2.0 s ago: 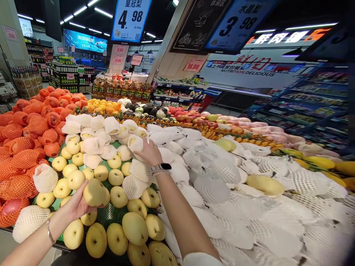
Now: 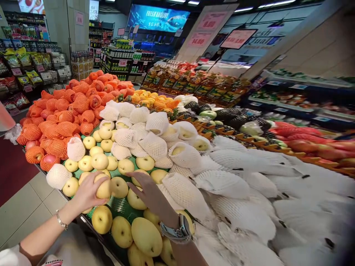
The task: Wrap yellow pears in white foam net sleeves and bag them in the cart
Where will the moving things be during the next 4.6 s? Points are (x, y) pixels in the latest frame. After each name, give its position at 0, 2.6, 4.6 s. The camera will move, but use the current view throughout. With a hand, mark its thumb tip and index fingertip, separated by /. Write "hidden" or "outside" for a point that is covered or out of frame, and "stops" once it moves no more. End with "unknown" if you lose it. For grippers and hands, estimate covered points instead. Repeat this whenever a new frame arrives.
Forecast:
yellow pear: (103, 186) (58, 220) (107, 218)
left hand: (106, 199)/(110, 179) outside (116, 215)/(116, 209)
right hand: (130, 180)/(125, 174) outside unknown

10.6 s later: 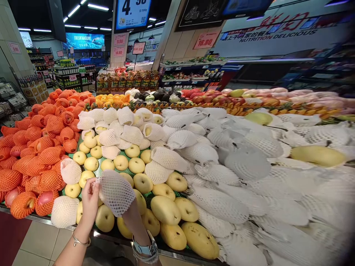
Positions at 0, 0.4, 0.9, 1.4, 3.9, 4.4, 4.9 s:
yellow pear: (110, 190) (110, 190) (111, 190) (121, 183) hidden hidden hidden
white foam net sleeve: (116, 192) (111, 190) (104, 187) (126, 183) hidden hidden hidden
left hand: (98, 181)/(98, 181) (106, 186)/(101, 176) (95, 181)/(95, 177) (108, 188)/(111, 180) unknown
right hand: (115, 196)/(116, 180) (113, 199)/(106, 194) (113, 193)/(110, 183) (123, 190)/(131, 175) unknown

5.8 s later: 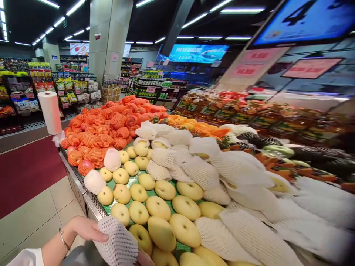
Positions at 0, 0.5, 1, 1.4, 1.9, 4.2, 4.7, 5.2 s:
white foam net sleeve: (45, 264) (139, 245) (150, 212) (150, 204) (147, 204) hidden (136, 197) (131, 191)
yellow pear: (120, 214) (120, 214) (120, 214) (120, 214) (120, 214) (126, 189) stops

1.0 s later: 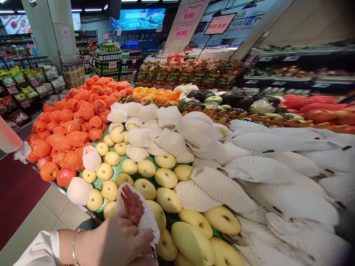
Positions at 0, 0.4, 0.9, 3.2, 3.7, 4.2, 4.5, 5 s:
white foam net sleeve: (139, 213) (137, 202) (134, 204) hidden (122, 199) (116, 192) (115, 191) (109, 184)
yellow pear: (112, 211) (112, 211) (112, 211) (111, 189) stops
left hand: (155, 264)/(147, 240) (143, 254)/(148, 220) (131, 254)/(141, 234) (111, 187)/(116, 176) (107, 182)/(111, 171) (104, 176)/(107, 172) (105, 176)/(110, 173) (98, 169)/(103, 173)

